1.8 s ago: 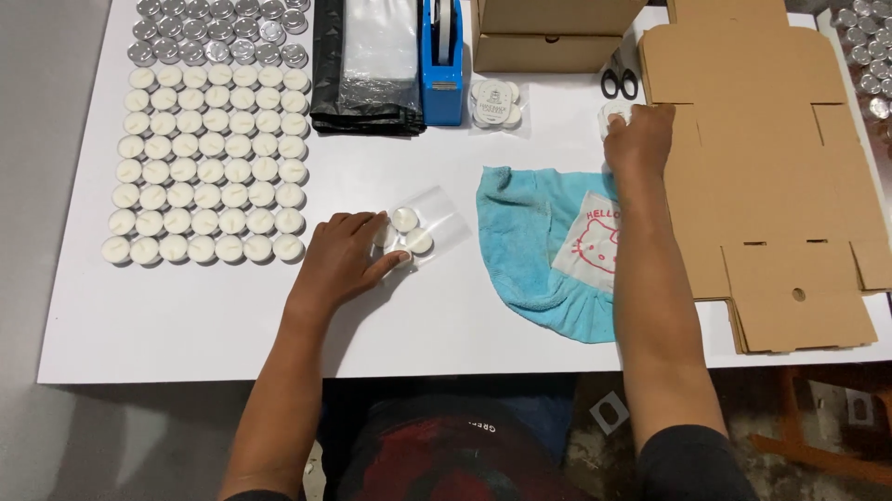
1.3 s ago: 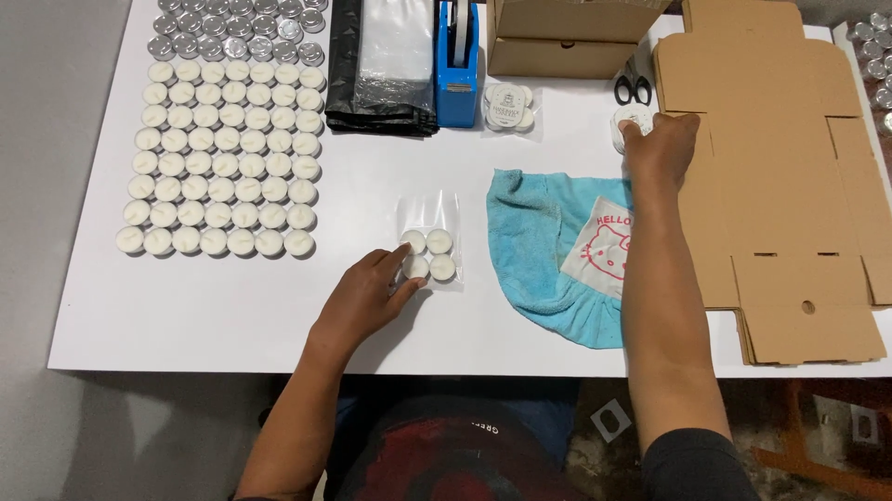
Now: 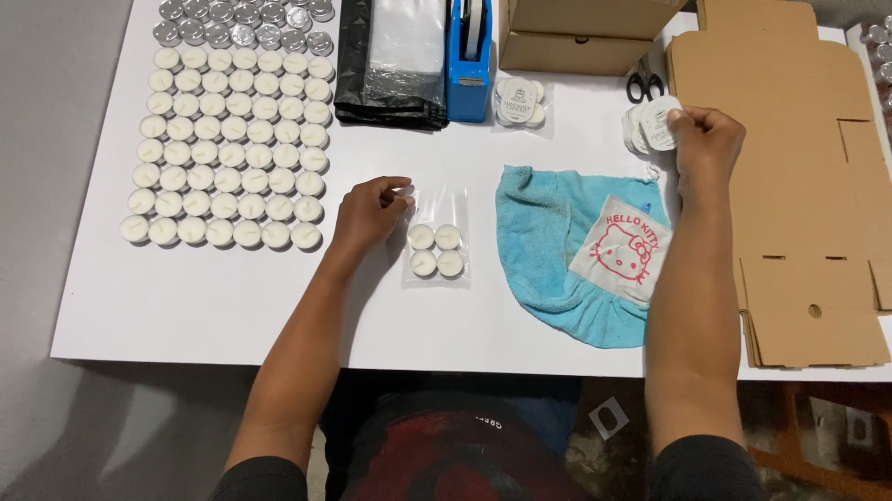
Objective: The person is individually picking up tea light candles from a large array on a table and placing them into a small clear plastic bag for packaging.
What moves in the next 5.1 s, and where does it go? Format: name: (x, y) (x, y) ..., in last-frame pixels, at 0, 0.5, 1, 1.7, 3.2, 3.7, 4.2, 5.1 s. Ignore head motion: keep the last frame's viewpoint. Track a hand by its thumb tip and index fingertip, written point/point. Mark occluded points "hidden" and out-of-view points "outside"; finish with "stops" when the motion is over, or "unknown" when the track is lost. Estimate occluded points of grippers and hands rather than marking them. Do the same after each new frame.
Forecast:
clear plastic bag of four tea lights: (436, 246) (435, 244) (434, 243) (429, 247) (424, 252) (424, 252) (422, 252) (447, 220)
white printed paper label: (661, 122) (525, 149) (446, 164) (436, 213) (427, 235) (423, 245) (420, 246) (445, 218)
left hand: (408, 200)/(410, 185) (404, 198)/(406, 179) (399, 197)/(403, 179) (400, 198)/(404, 181) (406, 202)/(405, 184) (404, 201)/(407, 183) (396, 206)/(396, 197) (423, 190)/(418, 177)
right hand: (674, 114)/(673, 114) (541, 146)/(535, 117) (462, 156)/(456, 136) (451, 183)/(438, 186) (439, 201)/(433, 189) (441, 211)/(422, 186) (457, 216)/(462, 226) (481, 185)/(476, 177)

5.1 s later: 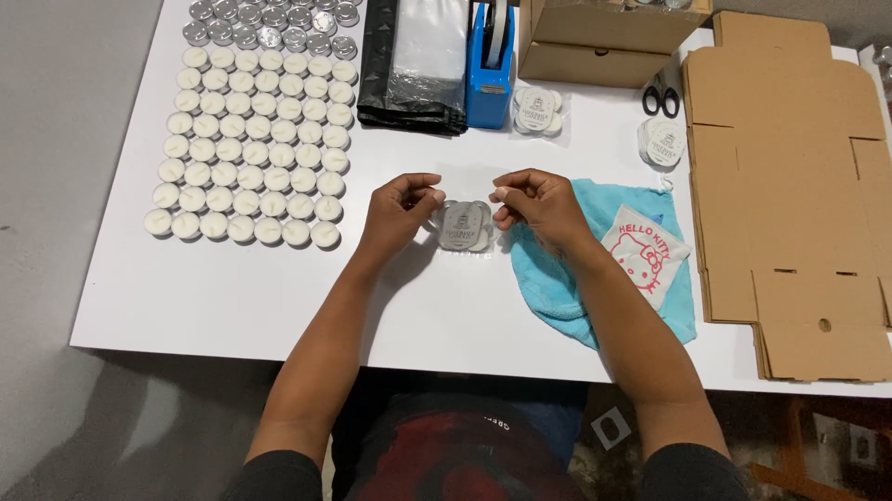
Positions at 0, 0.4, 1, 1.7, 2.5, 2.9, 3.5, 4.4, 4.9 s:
clear plastic bag of four tea lights: (464, 225) (467, 198) (464, 211) stops
white printed paper label: (463, 224) (467, 205) hidden hidden hidden hidden hidden hidden hidden
left hand: (442, 195)/(438, 183) (444, 185)/(441, 180) (436, 219)/(438, 216) (444, 247)/(439, 242) (435, 228)/(437, 209) (437, 224)/(444, 211) (450, 218)/(451, 207) stops
right hand: (499, 193)/(495, 185) (505, 181)/(502, 176) (497, 226)/(496, 222) (495, 244)/(488, 242) (497, 211)/(491, 216) (495, 209)/(491, 213) (491, 215)/(495, 203) (493, 84)/(494, 86) (498, 89)/(490, 91)

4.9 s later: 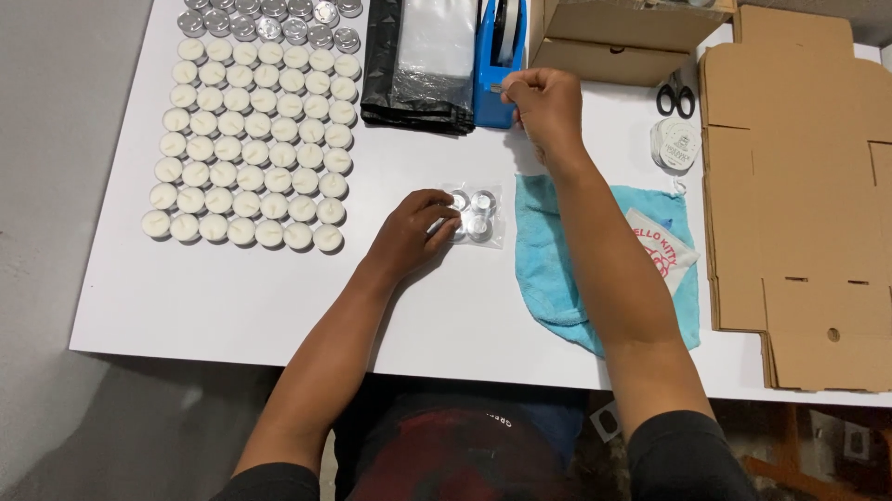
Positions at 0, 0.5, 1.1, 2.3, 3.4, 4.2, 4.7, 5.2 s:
clear plastic bag of four tea lights: (471, 216) (471, 216) (471, 214) (468, 215) (470, 219) (475, 209) (479, 210) (550, 149)
white printed paper label: hidden hidden hidden hidden hidden hidden (479, 215) (550, 148)
left hand: (455, 222)/(454, 214) (456, 223)/(456, 213) (457, 220)/(455, 215) (457, 227)/(455, 218) (464, 242)/(460, 216) (451, 219)/(456, 202) (450, 213)/(449, 196) (443, 210)/(444, 196)
right hand: (510, 89)/(502, 91) (501, 99)/(526, 94) (499, 164)/(498, 157) (479, 214)/(473, 211) (493, 224)/(480, 208) (503, 213)/(492, 200) (505, 206)/(497, 195) (578, 153)/(572, 145)

